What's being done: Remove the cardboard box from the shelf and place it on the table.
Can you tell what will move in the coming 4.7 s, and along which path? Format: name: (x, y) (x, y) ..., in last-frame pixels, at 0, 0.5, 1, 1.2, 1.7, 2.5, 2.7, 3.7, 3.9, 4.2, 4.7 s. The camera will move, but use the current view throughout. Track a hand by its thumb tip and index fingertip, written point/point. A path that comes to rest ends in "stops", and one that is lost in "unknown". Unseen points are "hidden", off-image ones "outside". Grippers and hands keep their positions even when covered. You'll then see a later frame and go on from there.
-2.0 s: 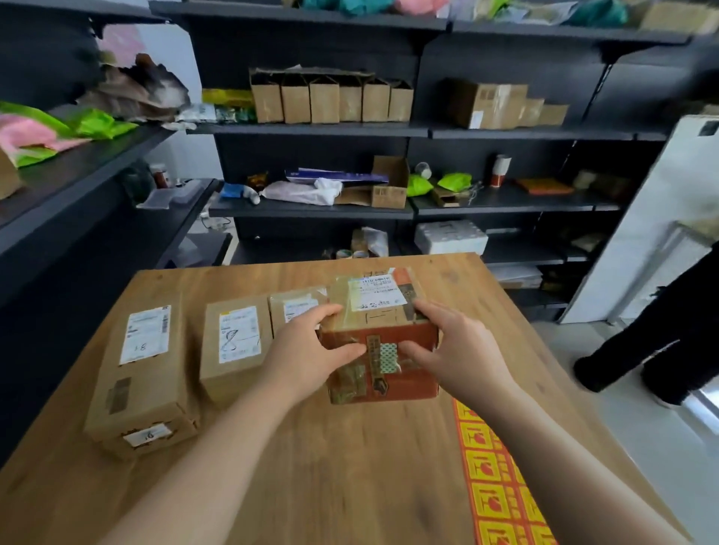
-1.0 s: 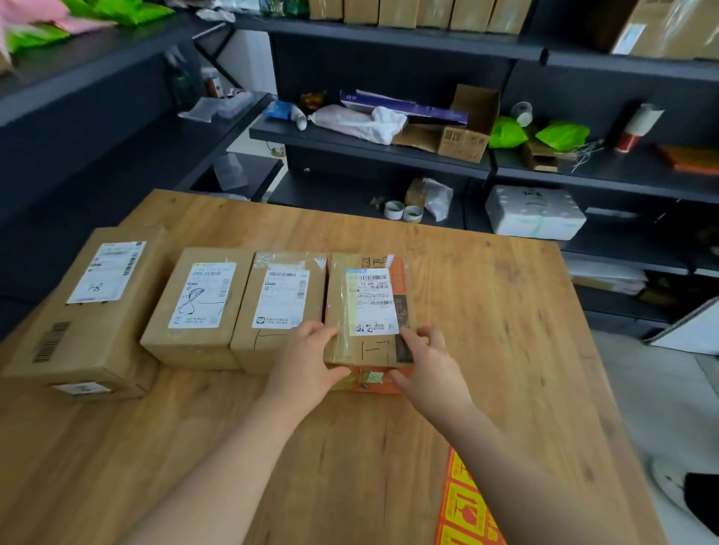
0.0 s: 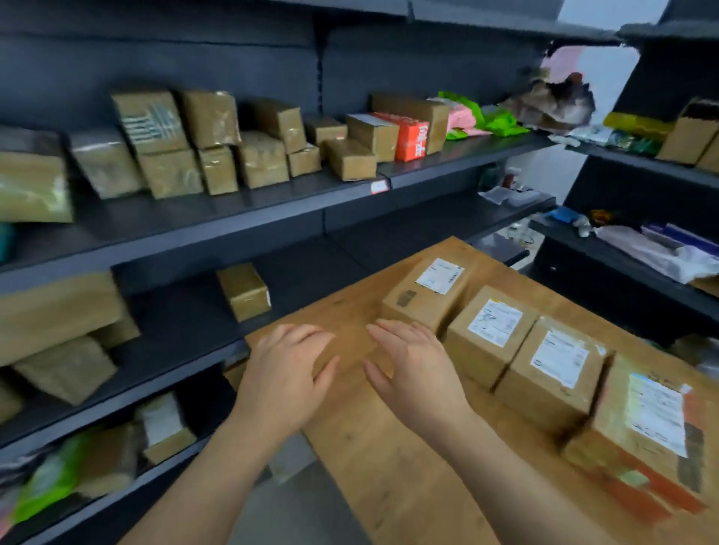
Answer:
left hand: (338, 358)/(334, 334) outside unknown
right hand: (364, 361)/(366, 328) outside unknown

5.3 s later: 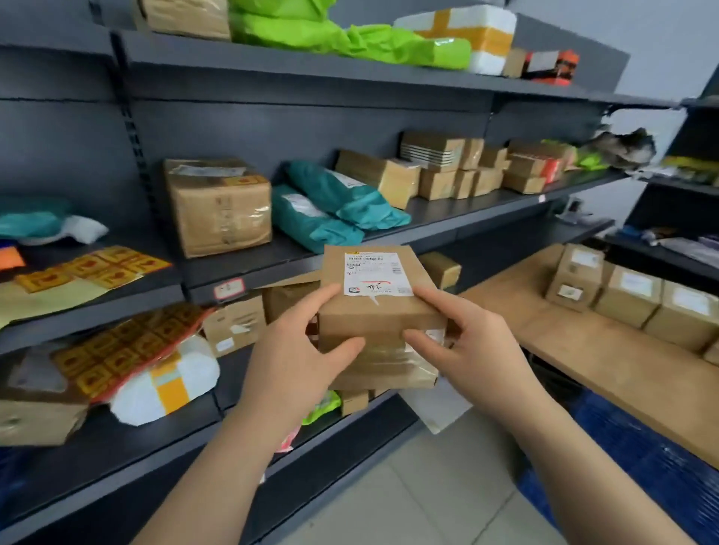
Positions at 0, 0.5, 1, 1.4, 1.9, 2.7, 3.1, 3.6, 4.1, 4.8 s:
brown cardboard box with red-marked label: (379, 315) (509, 285) (563, 288) (543, 288) (527, 288) stops
left hand: (365, 342)/(344, 278) (497, 287)/(494, 248) (559, 285)/(554, 260) (541, 282)/(538, 264) (516, 289)/(520, 271) (523, 262)/(515, 256) (501, 261)/(492, 251) (433, 286)/(419, 275) (267, 441)/(225, 435) unknown
right hand: (405, 333)/(409, 278) (531, 290)/(543, 258) (584, 287)/(591, 268) (561, 286)/(566, 275) (532, 295)/(543, 284) (539, 271)/(540, 262) (518, 264)/(512, 251) (449, 274)/(434, 262) (294, 381)/(265, 362) unknown

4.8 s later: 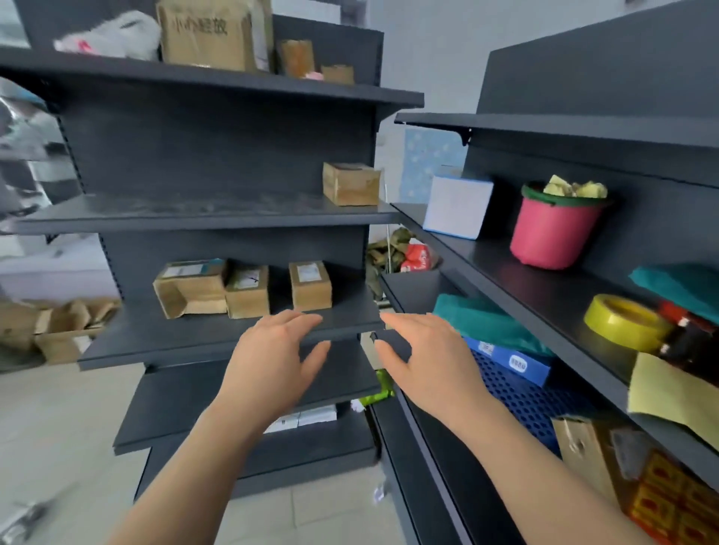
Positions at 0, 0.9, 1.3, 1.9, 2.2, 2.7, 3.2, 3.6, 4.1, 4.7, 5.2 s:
brown taped cardboard box with white label: (351, 183) (351, 183) (352, 178) (355, 182) (354, 177) (382, 219) (487, 354) outside hidden hidden hidden
left hand: (325, 343)/(319, 317) (323, 194)/(320, 182) (344, 178)/(335, 161) (353, 184)/(344, 161) (348, 184)/(343, 156) (360, 228)/(372, 193) (436, 362)/(476, 301) outside unknown
right hand: (379, 341)/(383, 315) (350, 201)/(354, 191) (362, 177)/(368, 165) (357, 182)/(366, 163) (353, 181)/(368, 158) (366, 228)/(396, 199) (441, 364)/(511, 327) outside unknown

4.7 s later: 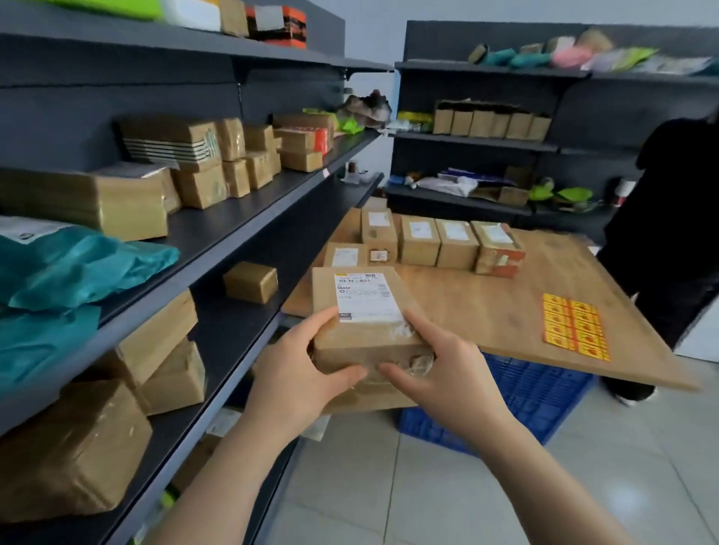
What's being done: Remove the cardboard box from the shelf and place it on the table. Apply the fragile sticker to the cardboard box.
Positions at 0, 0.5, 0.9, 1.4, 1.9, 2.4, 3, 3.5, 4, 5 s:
brown taped cardboard box with white label: (367, 331) (428, 268) (421, 257) (410, 264) (409, 273) stops
sheet of yellow and red fragile stickers: (574, 326) (574, 326) (574, 326) (574, 326) (574, 326) (574, 326) (574, 326) (561, 326) (540, 327) (553, 313)
single yellow and red fragile sticker: hidden hidden hidden hidden hidden (582, 305) (582, 305) (561, 301) (507, 302) (508, 293)
left hand: (365, 372)/(339, 300) (430, 283)/(411, 247) (422, 266)/(411, 241) (406, 271)/(401, 252) (403, 280)/(398, 266) (445, 259)/(444, 253) (532, 296)/(529, 289) (528, 306)/(518, 295) (511, 323)/(493, 304) (513, 305)/(515, 302)
right hand: (381, 368)/(398, 304) (439, 280)/(447, 247) (428, 262)/(436, 243) (414, 270)/(422, 255) (413, 283)/(420, 270) (470, 274)/(478, 266) (560, 311)/(571, 304) (561, 331)/(561, 316) (532, 323)/(523, 317) (516, 300)/(511, 296)

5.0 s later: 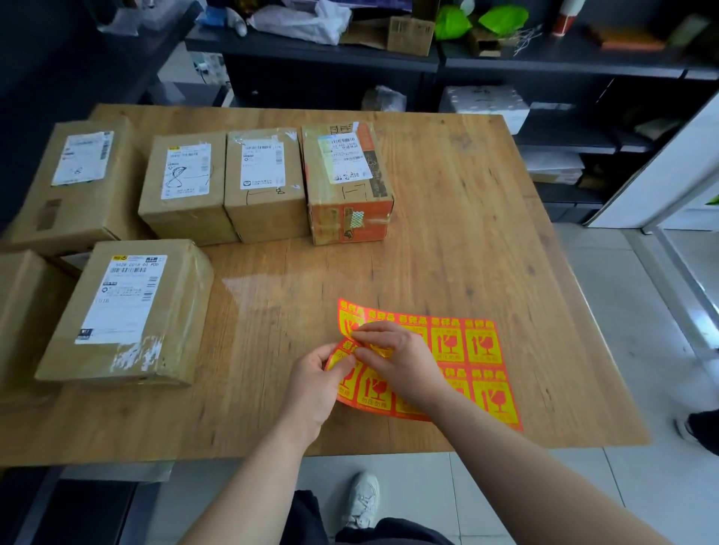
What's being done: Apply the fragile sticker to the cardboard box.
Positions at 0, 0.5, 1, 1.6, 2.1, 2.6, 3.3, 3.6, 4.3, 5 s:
sheet of yellow and red fragile stickers: (427, 365) (427, 367) (404, 396) (387, 366) stops
single yellow and red fragile sticker: (352, 318) (346, 328) (389, 318) (395, 305) (347, 313) (238, 326) (143, 340) (160, 334) (163, 338) (164, 338)
left hand: (355, 355)/(359, 347) (356, 353)/(362, 344) (334, 357)/(339, 343) (365, 301)/(369, 330) (330, 313)/(334, 325) (210, 327)/(214, 338) (104, 331)/(104, 349) (126, 323)/(108, 342) (139, 328)/(113, 348) (141, 328)/(111, 348)
right hand: (357, 349)/(353, 333) (362, 346)/(356, 344) (405, 317)/(402, 318) (407, 313)/(409, 312) (373, 320)/(375, 316) (243, 320)/(242, 328) (135, 340)/(139, 344) (161, 332)/(163, 333) (163, 334)/(171, 333) (163, 334)/(172, 334)

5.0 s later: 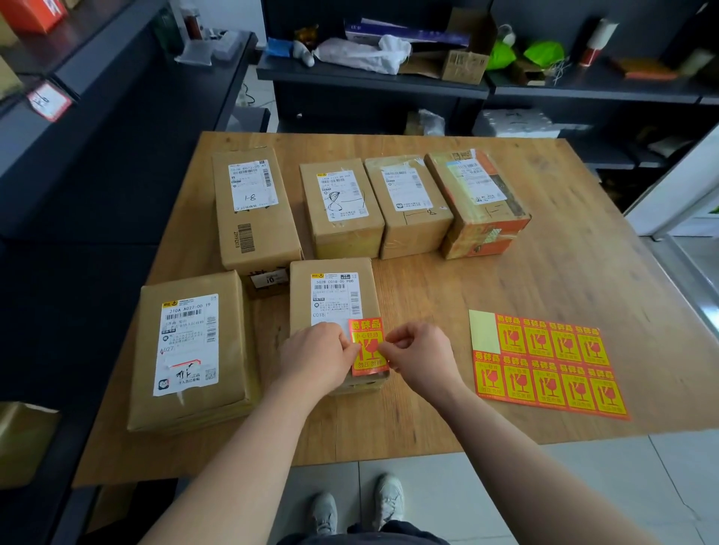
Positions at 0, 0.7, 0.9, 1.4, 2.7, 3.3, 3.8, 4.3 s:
brown taped cardboard box with white label: (336, 315) (336, 315) (336, 315) (336, 315) (352, 321) (527, 194) (601, 147) (571, 167)
single yellow and red fragile sticker: (368, 346) (367, 348) (368, 349) (359, 347) (383, 349) (583, 215) (652, 147) (604, 167)
left hand: (359, 337)/(341, 356) (354, 352)/(353, 317) (356, 352)/(353, 312) (339, 353)/(325, 309) (345, 356)/(314, 306) (520, 217)/(478, 157) (601, 160)/(558, 128) (568, 179)/(537, 159)
right hand: (379, 342)/(387, 342) (376, 345)/(377, 310) (372, 348)/(375, 308) (353, 367)/(355, 322) (382, 338)/(387, 322) (568, 212)/(565, 199) (627, 152)/(622, 150) (588, 172)/(585, 172)

